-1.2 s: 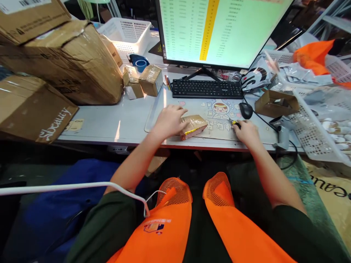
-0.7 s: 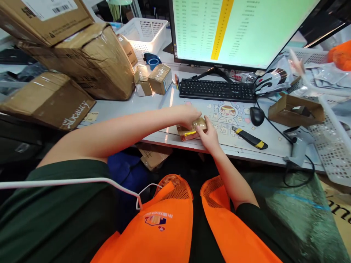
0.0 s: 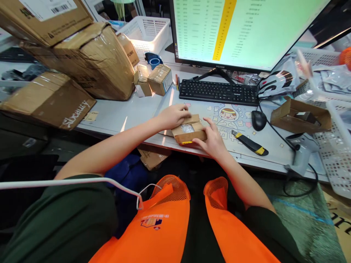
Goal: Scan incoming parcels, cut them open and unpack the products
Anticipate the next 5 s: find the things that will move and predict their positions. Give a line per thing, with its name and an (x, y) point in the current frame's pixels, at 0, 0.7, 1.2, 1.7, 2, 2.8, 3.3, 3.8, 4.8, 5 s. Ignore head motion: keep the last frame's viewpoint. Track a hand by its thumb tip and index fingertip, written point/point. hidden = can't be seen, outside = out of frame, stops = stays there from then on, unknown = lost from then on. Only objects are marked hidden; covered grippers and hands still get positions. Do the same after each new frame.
small cardboard parcel with yellow-striped label: (189, 131) (190, 140) (189, 134) (188, 140) (188, 137) (176, 115) (171, 116) stops
clear bubble wrap: hidden (187, 143) (187, 143) (187, 143) (189, 138) (232, 92) (216, 114) (225, 109) (221, 117) (221, 123)
left hand: (185, 118)/(190, 118) (191, 129)/(190, 121) (186, 132)/(187, 115) (184, 131)/(184, 113) (182, 130)/(178, 112) (160, 112)/(158, 110) (212, 118)/(209, 117) (213, 99)/(209, 97) (225, 97)/(222, 99) (233, 94)/(230, 94)
right hand: (194, 138)/(198, 133) (198, 155)/(197, 156) (199, 142)/(194, 125) (191, 146)/(186, 139) (196, 144)/(191, 136) (244, 93)/(242, 97) (225, 115)/(224, 113) (243, 102)/(243, 110) (236, 106)/(242, 97) (226, 105)/(232, 98)

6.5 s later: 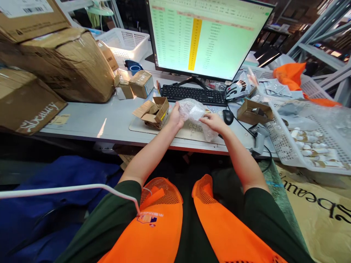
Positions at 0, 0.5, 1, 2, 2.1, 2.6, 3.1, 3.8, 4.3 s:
small cardboard parcel with yellow-striped label: (154, 113) (154, 113) (154, 113) (154, 113) (158, 116) (151, 112) (144, 109) stops
clear bubble wrap: (197, 115) (203, 116) (189, 114) (162, 110) (163, 112) (153, 106) (143, 101) (144, 104) (144, 104)
small white product box: hidden hidden (198, 122) (190, 114) (189, 114) (189, 114) (199, 120) stops
left hand: (177, 101)/(181, 99) (182, 111)/(182, 108) (185, 112)/(187, 109) (158, 114)/(157, 113) (163, 114)/(163, 112) unknown
right hand: (199, 119)/(200, 121) (209, 103)/(211, 106) unknown

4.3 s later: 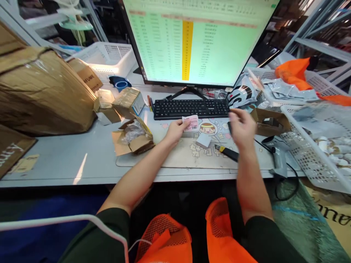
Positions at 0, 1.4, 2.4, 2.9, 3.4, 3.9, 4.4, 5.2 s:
small pink packet: (190, 123) (198, 129) hidden hidden (191, 139) hidden hidden hidden
small white product box: (204, 140) (204, 140) (204, 140) (204, 140) (204, 140) (204, 140) (204, 140) (201, 129)
gray barcode scanner: (279, 156) (239, 168) (247, 172) (256, 158) (264, 147) (264, 147) (264, 147) (275, 153)
left hand: (194, 119)/(191, 123) (193, 125)/(195, 128) (206, 152)/(206, 133) (191, 137)/(196, 130) (190, 145)/(191, 141) (193, 142)/(197, 144) (190, 140)/(194, 139) (201, 134)/(203, 125)
right hand: (232, 117)/(230, 115) (227, 176)/(234, 184) (234, 177)/(237, 177) unknown

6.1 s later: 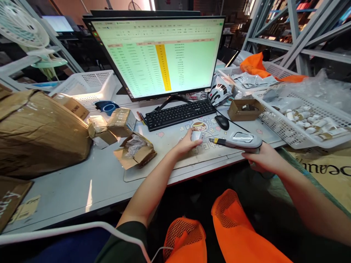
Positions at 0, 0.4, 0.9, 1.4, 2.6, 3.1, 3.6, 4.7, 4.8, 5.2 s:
small cardboard parcel with yellow-striped label: (136, 152) (136, 152) (136, 152) (136, 152) (136, 152) (139, 150) (139, 171) (136, 168) (135, 167) (131, 168)
gray barcode scanner: (245, 145) (257, 132) stops
left hand: (203, 141)/(197, 132) (204, 146)/(197, 131) (198, 134)/(197, 130) (196, 138)/(194, 124) (191, 130)/(192, 128) (146, 157)/(141, 150) (131, 204)/(125, 185) (139, 182)/(124, 175) (139, 180)/(122, 175) (137, 179)/(122, 180)
right hand: (241, 153)/(240, 143) (252, 129)/(256, 131) (223, 124)/(223, 122) (194, 112)/(197, 111) (211, 130)/(210, 124) (226, 148)/(223, 142) (217, 119)/(220, 112) (216, 121)/(216, 115) stops

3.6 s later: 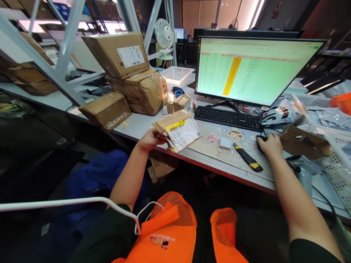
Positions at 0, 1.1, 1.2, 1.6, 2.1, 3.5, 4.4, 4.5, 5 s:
small cardboard parcel with yellow-striped label: (178, 131) (175, 134) (174, 133) (172, 132) (168, 132) (168, 131) (169, 131) (168, 129) (173, 127)
left hand: (167, 142)/(168, 134) (172, 142)/(167, 133) (173, 141)/(166, 133) (172, 140)/(165, 135) (167, 138)/(152, 126) (173, 138)/(160, 130) (173, 138)/(160, 131) (173, 138)/(160, 131) (170, 130)/(164, 129)
right hand: (258, 137)/(266, 133) (256, 139)/(259, 134) (256, 139)/(260, 134) (256, 140)/(259, 135) (256, 139)/(259, 134) (256, 140)/(259, 134) (256, 139)/(260, 133) (264, 139)/(267, 133) (294, 168)/(309, 172)

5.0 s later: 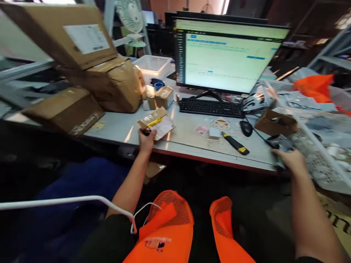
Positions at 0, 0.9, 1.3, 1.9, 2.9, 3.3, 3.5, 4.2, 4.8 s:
small cardboard parcel with yellow-striped label: (157, 124) (184, 117) (187, 104) (184, 108) (189, 112) stops
gray barcode scanner: (283, 147) (268, 153) (278, 146) stops
left hand: (154, 128)/(147, 128) (188, 126)/(173, 117) (181, 106)/(177, 103) (179, 110)/(175, 103) (185, 114)/(181, 107) stops
right hand: (271, 147)/(282, 148) (252, 156)/(251, 154) (271, 144)/(272, 146) (238, 125)/(241, 121) stops

